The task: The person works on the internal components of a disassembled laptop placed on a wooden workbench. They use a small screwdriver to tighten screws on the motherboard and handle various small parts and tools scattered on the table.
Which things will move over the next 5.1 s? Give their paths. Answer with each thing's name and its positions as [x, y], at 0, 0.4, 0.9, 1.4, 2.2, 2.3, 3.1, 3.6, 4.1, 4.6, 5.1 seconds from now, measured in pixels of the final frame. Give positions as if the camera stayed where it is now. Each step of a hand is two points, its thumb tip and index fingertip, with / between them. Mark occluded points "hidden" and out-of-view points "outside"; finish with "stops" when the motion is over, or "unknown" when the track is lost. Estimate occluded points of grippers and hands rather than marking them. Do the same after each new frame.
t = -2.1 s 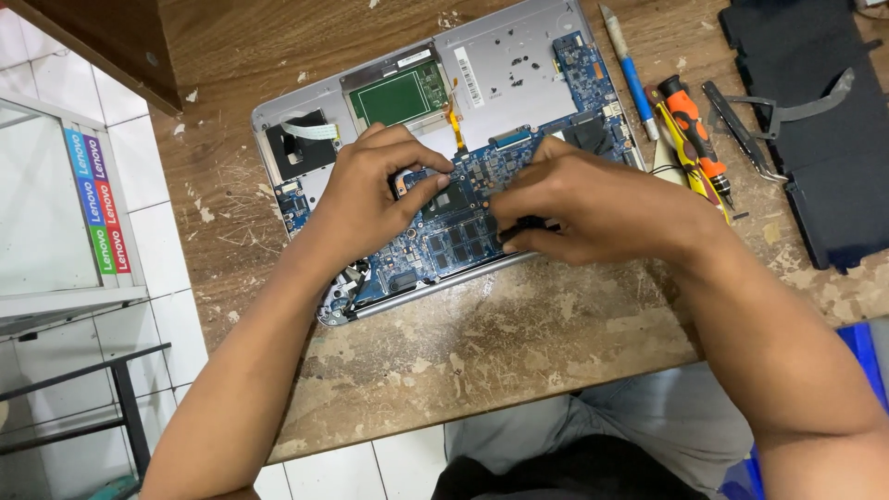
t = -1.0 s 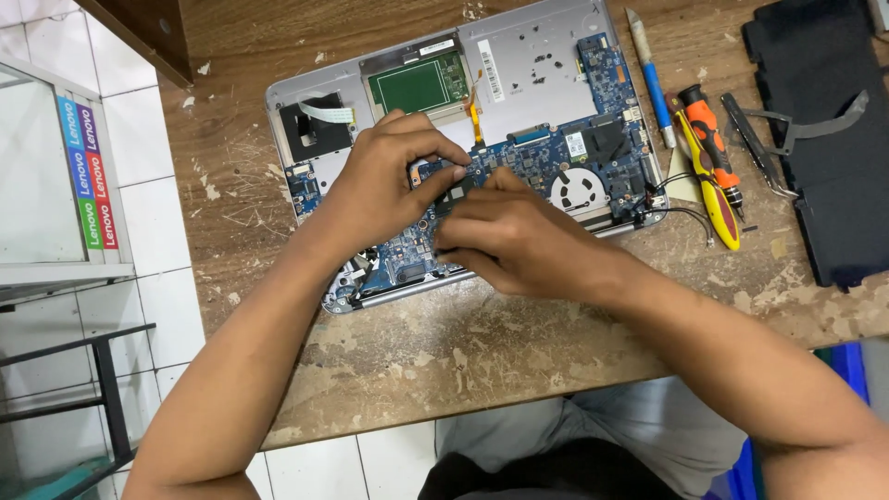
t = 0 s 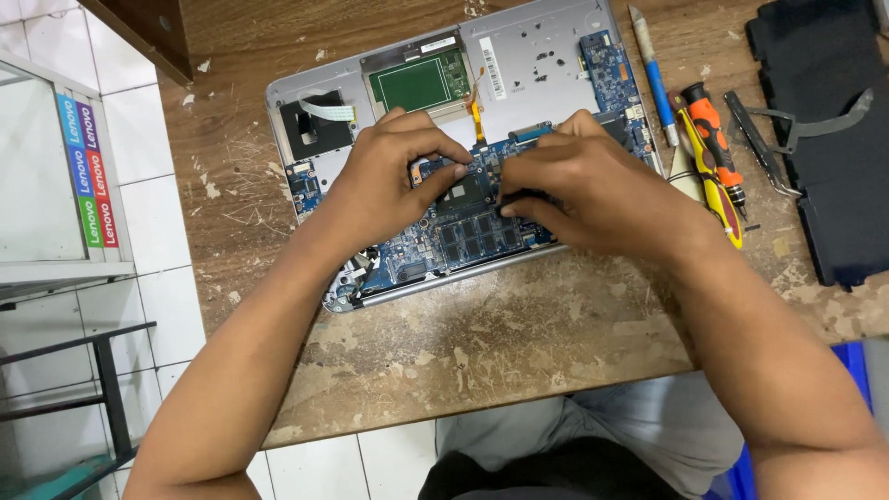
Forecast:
small black tool: [522, 196] [532, 197] [538, 229] [462, 266] [535, 230] [535, 224] [460, 248] [472, 242] [534, 209] [538, 220] [519, 237]
right hand: [506, 210]/[512, 206] [512, 217]/[528, 206] [524, 256]/[530, 245] [461, 270]/[466, 271] [527, 246]/[548, 241] [531, 232]/[543, 234] [452, 257]/[450, 250] [478, 243]/[486, 245] [527, 223]/[537, 218] [531, 247]/[524, 231] [506, 252]/[508, 247]

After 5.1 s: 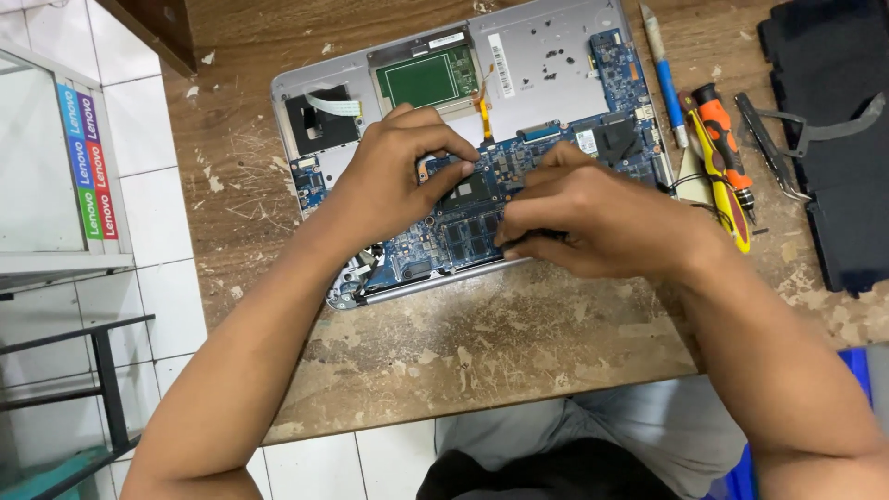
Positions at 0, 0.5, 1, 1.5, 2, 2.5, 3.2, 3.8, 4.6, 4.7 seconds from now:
small black tool: [525, 237] [461, 239] [475, 262] [463, 219] [536, 190] [543, 231] [513, 248] [537, 207] [533, 194] [534, 193]
right hand: [512, 252]/[514, 247] [447, 247]/[448, 242] [459, 279]/[467, 274] [457, 228]/[469, 227] [526, 206]/[532, 196] [533, 248]/[525, 249] [505, 261]/[516, 257] [522, 225]/[530, 211] [533, 207]/[525, 192] [530, 209]/[525, 193]

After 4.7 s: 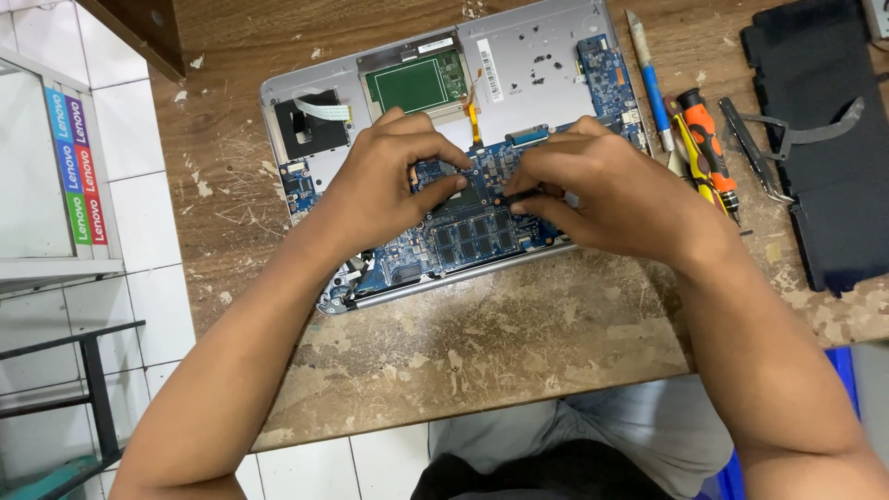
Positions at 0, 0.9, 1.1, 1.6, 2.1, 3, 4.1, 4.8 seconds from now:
small black tool: [522, 196] [523, 191] [523, 191] [525, 191] [523, 192] [521, 202] [528, 219] [521, 197]
right hand: [519, 212]/[513, 196] [519, 206]/[516, 190] [518, 207]/[519, 195] [521, 206]/[521, 196] [516, 210]/[514, 197] [504, 216]/[515, 210] [504, 235]/[515, 227] [504, 208]/[508, 197]

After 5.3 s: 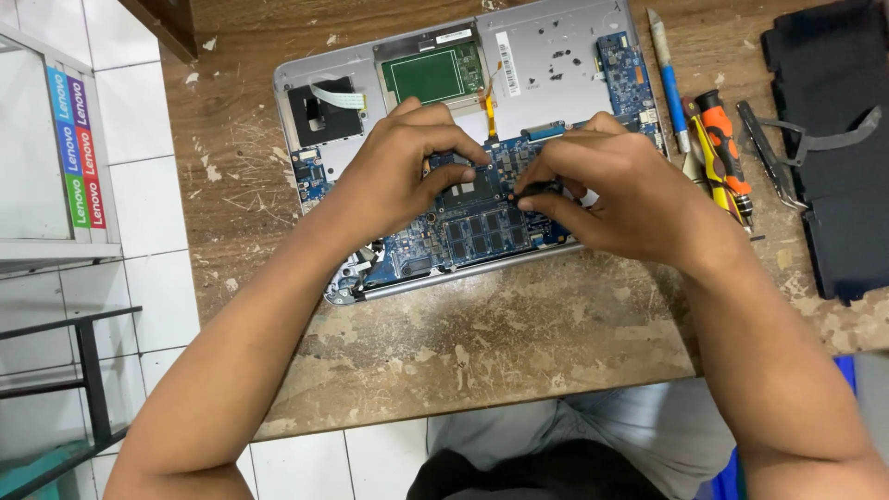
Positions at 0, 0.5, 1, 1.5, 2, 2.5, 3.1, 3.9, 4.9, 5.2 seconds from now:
small black tool: [538, 190] [499, 213] [474, 241] [473, 241] [475, 237] [529, 214] [529, 220] [524, 219] [491, 243] [473, 248]
right hand: [522, 204]/[529, 190] [479, 229]/[485, 217] [448, 259]/[457, 247] [448, 249]/[456, 239] [449, 248]/[462, 241] [509, 229]/[527, 223] [508, 238]/[514, 229] [520, 229]/[533, 226] [495, 233]/[509, 241] [474, 238]/[482, 248]

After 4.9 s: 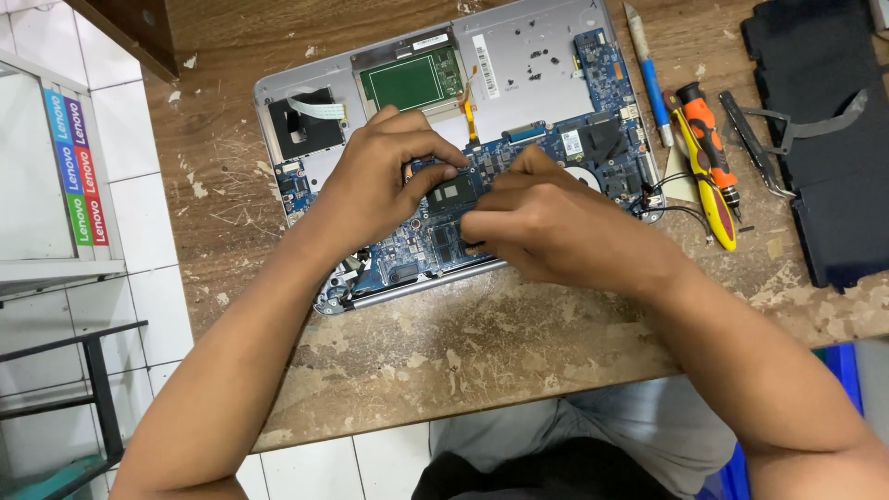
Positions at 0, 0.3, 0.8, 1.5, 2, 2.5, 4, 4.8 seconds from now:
small black tool: [474, 246] [456, 252] [433, 256] [489, 236] [517, 225] [527, 217] [464, 223] [439, 243]
right hand: [477, 236]/[491, 244] [457, 242]/[465, 252] [430, 246]/[440, 257] [491, 231]/[512, 239] [526, 217]/[538, 229] [532, 217]/[536, 221] [449, 233]/[456, 218] [441, 240]/[442, 244]

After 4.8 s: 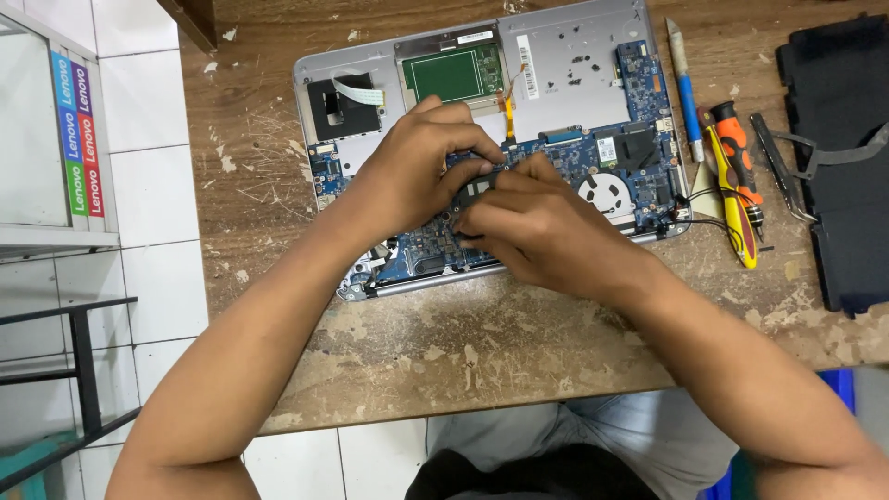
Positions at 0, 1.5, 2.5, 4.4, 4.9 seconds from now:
small black tool: [471, 236] [557, 226] [543, 202] hidden hidden
left hand: [487, 171]/[495, 167] [492, 173]/[500, 166] [494, 172]/[501, 165] [481, 230]/[460, 219] [488, 231]/[466, 218]
right hand: [472, 234]/[475, 237] [557, 235]/[560, 225] [530, 209]/[537, 205] unknown

